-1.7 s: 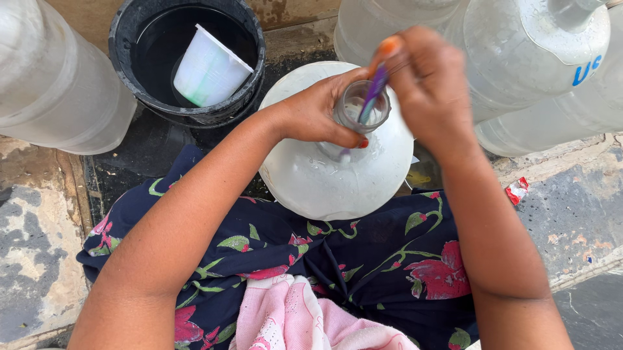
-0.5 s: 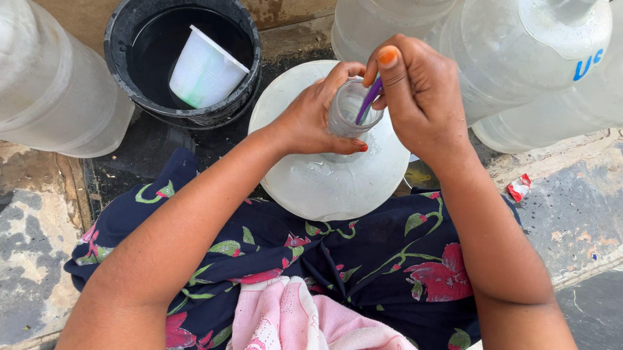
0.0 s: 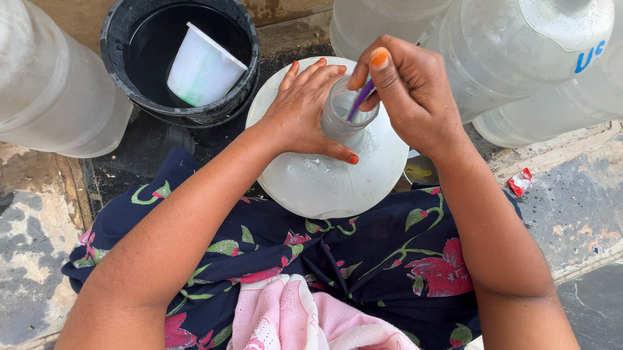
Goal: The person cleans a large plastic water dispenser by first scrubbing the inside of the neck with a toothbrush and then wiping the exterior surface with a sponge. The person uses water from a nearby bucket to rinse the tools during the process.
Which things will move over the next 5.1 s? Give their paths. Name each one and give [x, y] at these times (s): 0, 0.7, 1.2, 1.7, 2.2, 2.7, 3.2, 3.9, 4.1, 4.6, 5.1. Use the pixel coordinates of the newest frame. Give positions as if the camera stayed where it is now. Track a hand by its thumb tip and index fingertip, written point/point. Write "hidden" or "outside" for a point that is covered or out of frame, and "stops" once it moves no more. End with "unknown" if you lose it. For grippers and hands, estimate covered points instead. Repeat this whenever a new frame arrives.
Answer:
purple and teal toothbrush: [363, 97] [355, 99] [352, 103] [347, 105] [459, 87] [431, 81] [448, 75] [400, 87] [356, 101] [369, 97] [390, 102]
left hand: [353, 170]/[347, 68] [352, 165]/[350, 94] [365, 172]/[340, 37] [360, 162]/[351, 79] [357, 160]/[343, 90] [355, 157]/[339, 92] [357, 157]/[350, 94] [356, 153]/[349, 92] [358, 153]/[343, 84] [355, 155]/[347, 91] [359, 152]/[350, 91]
right hand: [375, 55]/[362, 84] [353, 72]/[355, 80] [345, 83]/[360, 92] [338, 85]/[353, 92] [512, 66]/[496, 54] [469, 51]/[457, 49] [500, 43]/[480, 43] [427, 64]/[424, 54] [361, 67]/[360, 85] [388, 62]/[379, 82] [417, 86]/[416, 55]

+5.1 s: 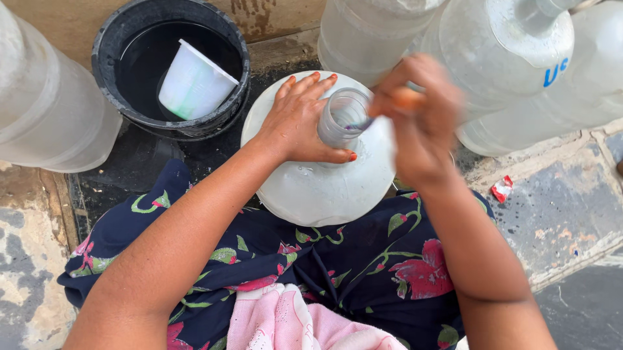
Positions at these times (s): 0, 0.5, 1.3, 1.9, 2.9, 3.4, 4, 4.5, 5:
purple and teal toothbrush: [375, 115] [356, 110] [348, 112] [354, 96] [357, 93] [352, 101] [358, 92] [424, 95] [395, 88]
large translucent plastic water jug: [319, 152] [321, 150] [323, 149] [323, 142] [327, 142] [328, 142] [325, 142] stops
left hand: [348, 161]/[339, 103] [356, 155]/[341, 100] [336, 158]/[354, 83] [347, 145]/[343, 65] [332, 187]/[344, 64] [338, 181]/[341, 68] [343, 178]/[346, 68] [321, 155]/[353, 90] [319, 153]/[344, 77]
right hand: [399, 100]/[398, 71] [361, 69]/[358, 99] [352, 72]/[353, 100] [367, 58]/[359, 76] [354, 49]/[359, 69] [345, 65]/[351, 85] [389, 50]/[373, 72] [492, 60]/[463, 74] [439, 44]/[416, 67]

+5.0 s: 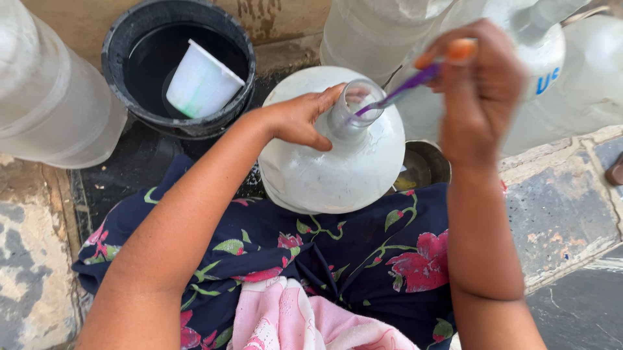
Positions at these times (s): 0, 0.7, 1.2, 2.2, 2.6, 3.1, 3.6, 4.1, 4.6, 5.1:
purple and teal toothbrush: [409, 85] [368, 95] [363, 95] [374, 85] [361, 91] [429, 61] [389, 82] [355, 96] [348, 96] [350, 99]
left hand: [329, 150]/[354, 79] [365, 139]/[360, 89] [362, 141]/[357, 88] [330, 143]/[344, 77] [352, 138]/[350, 77] [354, 137]/[352, 80] [356, 140]/[350, 82] [358, 137]/[345, 78] [348, 135]/[346, 86] [322, 91]/[325, 86]
right hand: [450, 45]/[427, 66] [370, 63]/[369, 80] [366, 59]/[366, 79] [396, 38]/[388, 61] [365, 49]/[366, 76] [489, 23]/[467, 34] [415, 44]/[404, 54] [357, 57]/[359, 79] [345, 58]/[350, 82] [348, 58]/[352, 85]

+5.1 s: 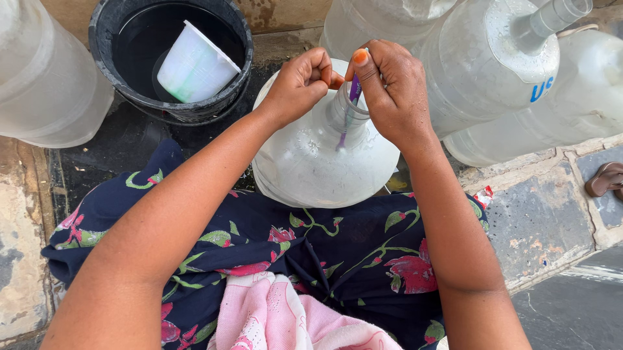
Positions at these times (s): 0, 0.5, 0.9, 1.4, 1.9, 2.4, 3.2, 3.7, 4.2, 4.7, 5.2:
purple and teal toothbrush: [353, 95] [363, 85] [394, 74] [420, 73] [442, 73] [419, 68] [411, 77] [463, 79] [448, 81] [412, 88] [376, 98]
large translucent plastic water jug: [327, 134] [327, 135] [324, 135] [325, 135] [329, 135] [333, 134] [332, 133] [334, 133] [337, 135] [340, 135] [339, 139]
left hand: [323, 86]/[325, 81] [327, 85]/[335, 89] [328, 90]/[337, 92] [337, 128]/[354, 95] [340, 145]/[362, 87] [343, 145]/[360, 86] [343, 146]/[359, 92] [346, 144]/[356, 88] [351, 144]/[361, 89] [349, 144]/[368, 66] [370, 153]/[363, 55]
right hand: [355, 51]/[357, 81] [385, 38]/[374, 53] [444, 36]/[423, 52] [476, 35]/[449, 55] [515, 22]/[487, 37] [498, 20]/[501, 15] [462, 42]/[457, 55] [525, 53]/[546, 22] [535, 41]/[510, 36] [461, 39]/[420, 63] [384, 58]/[376, 83]

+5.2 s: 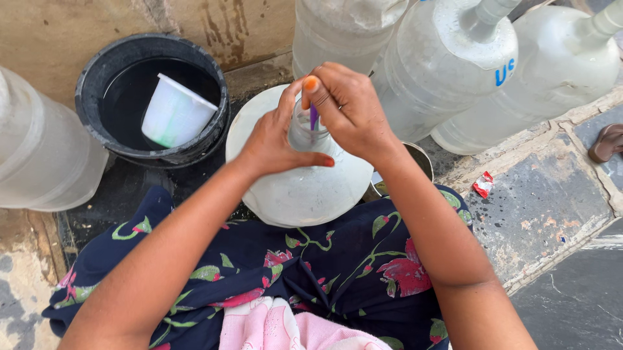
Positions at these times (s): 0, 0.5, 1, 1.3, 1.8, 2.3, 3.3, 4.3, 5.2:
purple and teal toothbrush: [313, 116] [298, 120] [368, 93] [306, 113] [323, 110] [301, 120] [361, 76] [342, 86] [307, 119]
large translucent plastic water jug: [300, 157] [290, 161] [294, 160] [293, 159] [291, 161] stops
left hand: [332, 163]/[304, 77] [310, 164]/[316, 110] [304, 158]/[314, 107] [302, 163]/[317, 99] [303, 168]/[320, 123] [275, 179]/[289, 112] [270, 187]/[288, 117] [291, 153]/[291, 119] [303, 168]/[299, 127]
right hand: [307, 81]/[313, 102] [297, 93]/[307, 110] [418, 44]/[392, 67] [311, 80]/[314, 97] [356, 62]/[352, 80] [300, 83]/[305, 106] [423, 26]/[401, 47] [384, 37]/[369, 58] [318, 80]/[319, 98]

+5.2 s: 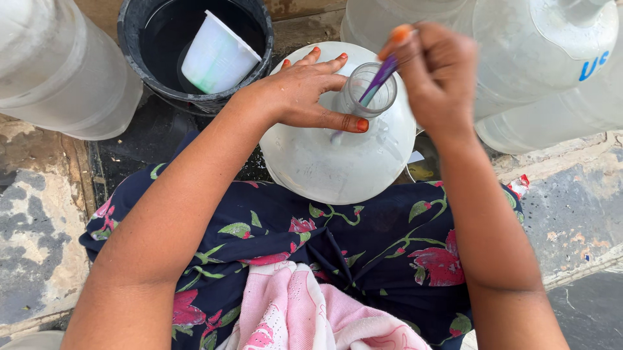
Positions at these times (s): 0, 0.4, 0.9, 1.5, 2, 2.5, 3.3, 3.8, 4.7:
purple and teal toothbrush: [377, 83] [475, 67] [395, 81] [382, 88] [379, 90] [445, 66] [397, 77] [389, 72] [391, 89]
left hand: [357, 137]/[353, 92] [358, 138]/[354, 90] [359, 140]/[357, 92] [361, 143]/[362, 95] [370, 126]/[362, 91] [378, 118]/[362, 71] [376, 115]/[364, 61] [373, 114]/[364, 62] [378, 130]/[370, 72]
right hand: [403, 36]/[396, 59] [584, 24]/[560, 32] [436, 35]/[425, 58] [407, 39]/[401, 68] [397, 43]/[391, 73] [485, 21]/[460, 49] [445, 29]/[420, 53] [428, 27]/[408, 50] [418, 31]/[404, 61]

